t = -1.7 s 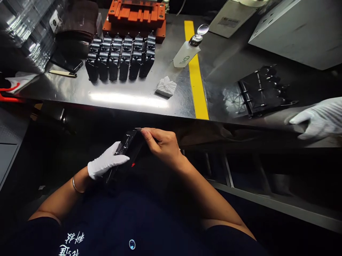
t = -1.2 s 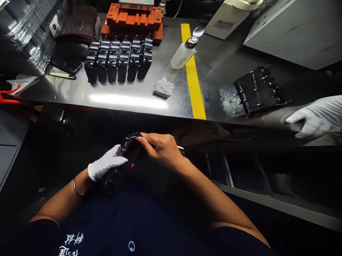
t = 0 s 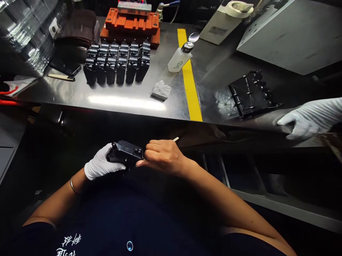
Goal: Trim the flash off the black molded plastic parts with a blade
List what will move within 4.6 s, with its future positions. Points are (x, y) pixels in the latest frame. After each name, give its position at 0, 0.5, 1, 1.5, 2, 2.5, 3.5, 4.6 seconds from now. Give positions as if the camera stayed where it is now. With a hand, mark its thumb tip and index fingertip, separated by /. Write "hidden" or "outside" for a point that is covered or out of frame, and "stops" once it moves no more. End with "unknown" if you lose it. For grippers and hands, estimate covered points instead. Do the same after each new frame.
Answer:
black molded plastic part: (126, 154) (122, 153) (126, 160) (122, 159) (120, 155) (124, 158) (124, 158) (115, 143)
slim trimming knife: (160, 146) (159, 151) (158, 153) (158, 152) (158, 149) (155, 151) (153, 153) (137, 141)
left hand: (125, 167)/(122, 149) (118, 159)/(118, 145) (119, 167)/(124, 154) (120, 166)/(121, 149) (117, 161)/(117, 145) (120, 162)/(125, 151) (119, 161)/(123, 151) (114, 140)/(120, 137)
right hand: (136, 163)/(152, 161) (146, 150)/(148, 157) (145, 154)/(149, 163) (140, 175)/(145, 158) (134, 169)/(154, 160) (134, 180)/(149, 162) (136, 175)/(152, 164) (136, 140)/(129, 138)

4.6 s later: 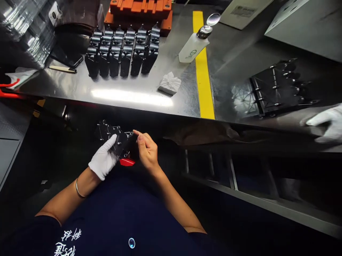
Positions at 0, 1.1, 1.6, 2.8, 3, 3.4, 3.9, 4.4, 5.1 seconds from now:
black molded plastic part: (116, 139) (117, 140) (113, 139) (117, 142) (122, 146) (134, 137) (116, 140) stops
slim trimming knife: (140, 139) (144, 144) (141, 164) (153, 152) (164, 147) (178, 140) (151, 143) (143, 155) (153, 146)
left hand: (116, 136)/(122, 133) (117, 141)/(123, 140) (117, 159)/(123, 142) (122, 146)/(125, 147) (117, 139)/(132, 149) (113, 148)/(120, 146) (118, 138)/(124, 136) (116, 152)/(121, 142) (120, 145)/(125, 139)
right hand: (139, 137)/(132, 135) (138, 146)/(137, 148) (135, 177)/(138, 170) (135, 161)/(146, 163) (147, 151)/(149, 144) (154, 142)/(157, 129) (138, 140)/(136, 142) (137, 158)/(136, 156) (134, 155)/(143, 153)

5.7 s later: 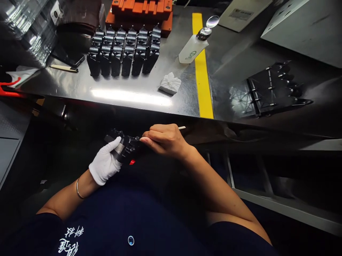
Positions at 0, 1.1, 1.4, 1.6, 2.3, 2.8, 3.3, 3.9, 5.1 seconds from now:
black molded plastic part: (123, 144) (113, 135) (121, 139) (119, 139) (117, 139) (116, 139) (115, 139) (97, 135) (102, 136)
slim trimming knife: (162, 134) (140, 137) (142, 140) (142, 140) (144, 144) (144, 144) (141, 135) (138, 146) (151, 148)
left hand: (118, 140)/(126, 134) (113, 137)/(122, 128) (117, 138)/(125, 129) (115, 137)/(124, 129) (115, 139)/(125, 132) (116, 140)/(125, 132) (115, 143)/(118, 138) (117, 144)/(113, 131) (118, 141)/(118, 139)
right hand: (141, 138)/(146, 142) (136, 134)/(133, 141) (142, 135)/(134, 140) (143, 137)/(134, 140) (140, 144)/(133, 144) (140, 143)/(134, 144) (142, 132)/(136, 134) (135, 147)/(130, 153) (136, 141)/(133, 146)

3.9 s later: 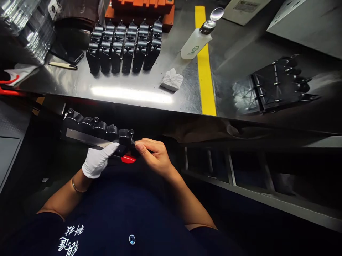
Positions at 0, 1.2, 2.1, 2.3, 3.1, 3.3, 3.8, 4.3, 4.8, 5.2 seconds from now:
black molded plastic part: (97, 133) (103, 134) (118, 139) (119, 139) (133, 139) (123, 141) (120, 155) (124, 159) stops
slim trimming knife: (140, 144) (153, 147) (164, 146) (162, 146) (157, 147) (147, 140) (153, 147) (141, 155) (143, 151) (142, 148)
left hand: (118, 142)/(114, 129) (119, 139)/(119, 138) (127, 142)/(128, 138) (128, 144)/(129, 141) (124, 137)/(127, 140) (116, 132)/(118, 137) (123, 138)/(127, 140) (126, 142)/(123, 147) (127, 145)/(124, 149) (124, 141)/(120, 148)
right hand: (136, 145)/(132, 152) (137, 139)/(135, 144) (139, 154)/(146, 158) (140, 156)/(148, 160) (131, 153)/(133, 133) (137, 141)/(133, 131) (139, 145)/(131, 137) (139, 156)/(128, 147) (138, 150)/(130, 147) (140, 148)/(138, 155)

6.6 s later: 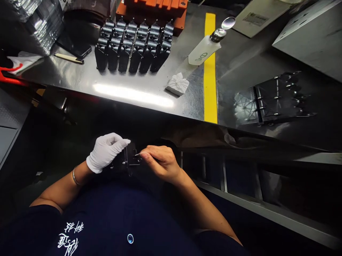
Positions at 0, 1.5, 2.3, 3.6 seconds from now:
black molded plastic part: (126, 158) (127, 154) (125, 151) (130, 150)
slim trimming knife: (145, 154) (147, 151) (155, 147) (152, 156)
left hand: (131, 140)/(122, 147) (128, 133)/(122, 143) (127, 127)/(126, 140) (129, 131)/(123, 138)
right hand: (143, 154)/(140, 162) (136, 162)/(142, 153) (145, 143)/(143, 147) (146, 171)/(145, 166)

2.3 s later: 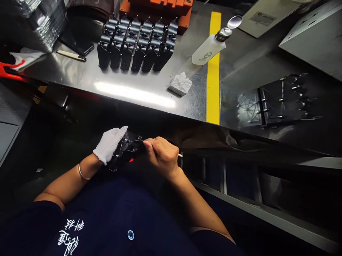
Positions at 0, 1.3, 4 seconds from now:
black molded plastic part: (126, 149) (131, 149) (176, 23)
black molded plastic part: (286, 100) (286, 100) (131, 116)
slim trimming knife: (156, 146) (153, 155) hidden
left hand: (128, 126)/(127, 139) (131, 129)/(124, 137) (116, 102)/(142, 113)
right hand: (146, 142)/(144, 146) (146, 170)/(146, 165) unknown

